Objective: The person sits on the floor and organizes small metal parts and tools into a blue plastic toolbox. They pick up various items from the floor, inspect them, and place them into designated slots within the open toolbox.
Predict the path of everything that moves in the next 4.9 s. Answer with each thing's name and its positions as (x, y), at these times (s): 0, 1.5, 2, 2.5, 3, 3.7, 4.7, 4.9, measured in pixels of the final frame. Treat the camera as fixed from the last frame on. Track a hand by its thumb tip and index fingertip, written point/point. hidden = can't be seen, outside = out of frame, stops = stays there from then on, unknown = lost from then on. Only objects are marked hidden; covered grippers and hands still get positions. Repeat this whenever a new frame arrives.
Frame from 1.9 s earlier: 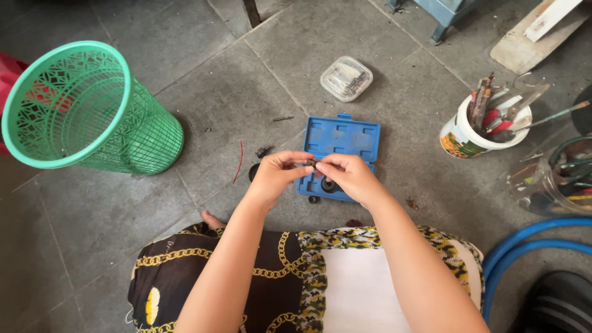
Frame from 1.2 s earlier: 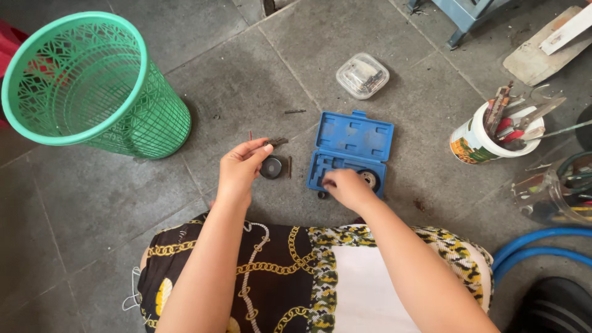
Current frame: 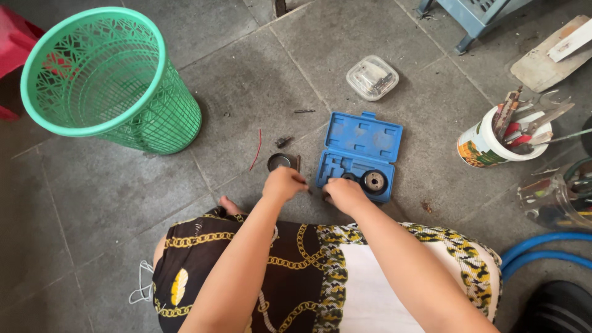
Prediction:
thick black hole saw arbor: (283, 142) (337, 121) (333, 159) (331, 158) (323, 156) (320, 158) stops
left hand: (306, 188)/(301, 179) (337, 133)/(332, 120) (337, 170)/(333, 151) (326, 162)/(326, 158) (321, 160)/(321, 157) (326, 165)/(324, 155) stops
right hand: (331, 200)/(327, 196) (357, 134)/(336, 146) (345, 152)/(336, 169) (333, 163)/(337, 160) (331, 167)/(336, 153) (331, 163)/(330, 161) (330, 168)/(330, 155) (335, 165)/(336, 146)

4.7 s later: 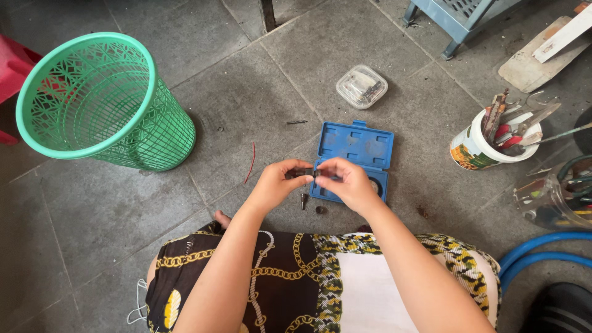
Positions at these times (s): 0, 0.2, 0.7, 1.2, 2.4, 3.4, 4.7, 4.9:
thick black hole saw arbor: (304, 172) (303, 172) (303, 173) (303, 174) (301, 174) (301, 174) (282, 182) (283, 191)
left hand: (312, 180)/(311, 167) (310, 180)/(310, 167) (311, 182)/(310, 168) (311, 182)/(311, 168) (311, 182)/(310, 168) (311, 182)/(310, 168) (296, 184)/(287, 182) (295, 198)/(288, 191)
right hand: (317, 181)/(317, 168) (322, 179)/(323, 159) (321, 180)/(328, 156) (320, 175)/(323, 156) (319, 182)/(325, 157) (318, 184)/(325, 157) (327, 199)/(331, 185) (322, 205)/(325, 192)

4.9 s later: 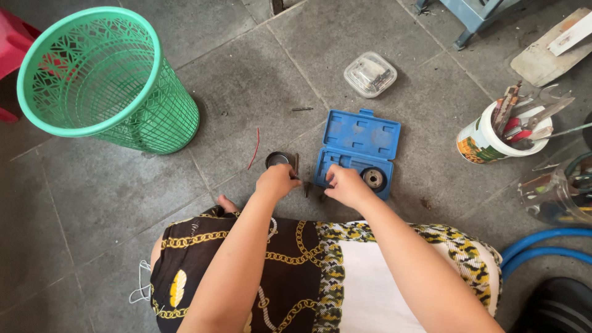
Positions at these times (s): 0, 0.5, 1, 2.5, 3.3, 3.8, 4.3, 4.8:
black hole saw cup: (278, 161) (278, 161) (280, 160) (311, 148) (379, 155) (391, 152) (397, 150) (419, 140)
thick black hole saw arbor: (293, 176) (294, 192) (306, 181) stops
left hand: (300, 184)/(292, 177) (296, 198)/(292, 188) (286, 176)/(281, 169) (305, 151)/(304, 152) (358, 156)/(357, 157) (365, 155)/(364, 157) stops
right hand: (327, 192)/(330, 179) (320, 196)/(323, 184) (324, 181)/(328, 173) (342, 157)/(344, 156) (392, 160)/(388, 151) (371, 173)/(390, 143) (377, 169)/(402, 140) (399, 156)/(431, 131)

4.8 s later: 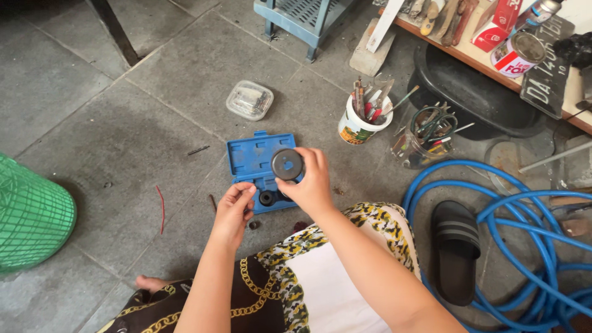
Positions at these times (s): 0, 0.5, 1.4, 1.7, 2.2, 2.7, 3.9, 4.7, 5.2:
black hole saw cup: (287, 165) (289, 161) (288, 181) (281, 188) (283, 190) (283, 190) (281, 192) (276, 199) (276, 199)
small metal nut: (253, 225) (253, 225) (253, 225) (253, 225) (253, 225) (253, 225) (253, 225) (253, 225) (255, 209)
left hand: (253, 189)/(252, 188) (253, 190)/(250, 190) (216, 191)/(218, 195) (204, 193)/(208, 197) (203, 192)/(208, 197) (201, 192)/(207, 198) (198, 195)/(204, 199) (196, 199)/(202, 203) (202, 209)/(199, 210)
right hand: (279, 179)/(295, 151) (281, 176)/(313, 139) (293, 196)/(293, 168) (291, 204)/(286, 175) (292, 206)/(288, 176) (292, 207)/(289, 177) (286, 202)/(292, 181) (259, 229)/(246, 225) (257, 231)/(249, 226)

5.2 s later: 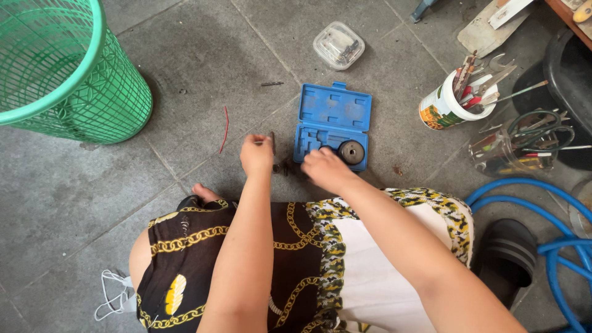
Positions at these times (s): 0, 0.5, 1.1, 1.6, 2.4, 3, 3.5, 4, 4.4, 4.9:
slim metal threaded arbor: (278, 168) (290, 167) (298, 162) (332, 127) (325, 128) stops
small metal nut: (316, 158) (325, 141) (335, 133) (353, 129) (339, 130) (337, 134) stops
left hand: (268, 139)/(264, 140) (288, 172)/(281, 155) (294, 168)/(287, 157) (323, 136)/(317, 124) (324, 138)/(318, 126) (326, 141)/(322, 128) stops
right hand: (312, 178)/(306, 171) (323, 149)/(327, 138) (335, 139)/(336, 130) (353, 137)/(356, 125) (339, 140)/(341, 125) (337, 144)/(339, 130) (341, 137)/(340, 138) (340, 131)/(336, 148) (338, 132)/(335, 139) (346, 133)/(340, 131)

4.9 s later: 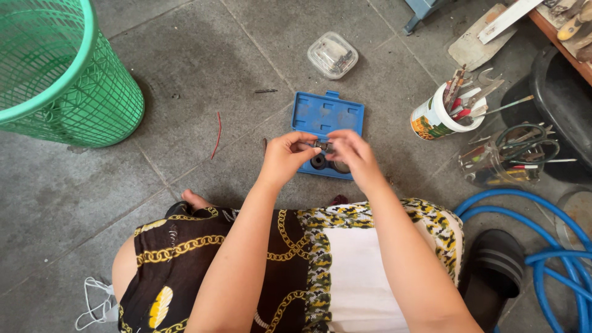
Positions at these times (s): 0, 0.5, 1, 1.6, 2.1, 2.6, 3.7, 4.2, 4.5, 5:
small metal nut: (328, 147) (328, 147) (328, 149) (342, 138) (342, 136) (332, 141) (325, 151) stops
left hand: (317, 151)/(315, 139) (317, 151)/(315, 139) (317, 153)/(316, 141) (304, 142)/(301, 130) (312, 148)/(310, 136) (314, 149)/(311, 137) (318, 157)/(316, 145) stops
right hand: (340, 144)/(334, 141) (331, 152)/(331, 144) (333, 143)/(326, 149) (338, 146)/(343, 131) (352, 139)/(341, 130) (334, 151)/(333, 134) (329, 145)/(323, 152) (334, 141)/(324, 152) (334, 142)/(324, 151) (348, 133)/(329, 148)

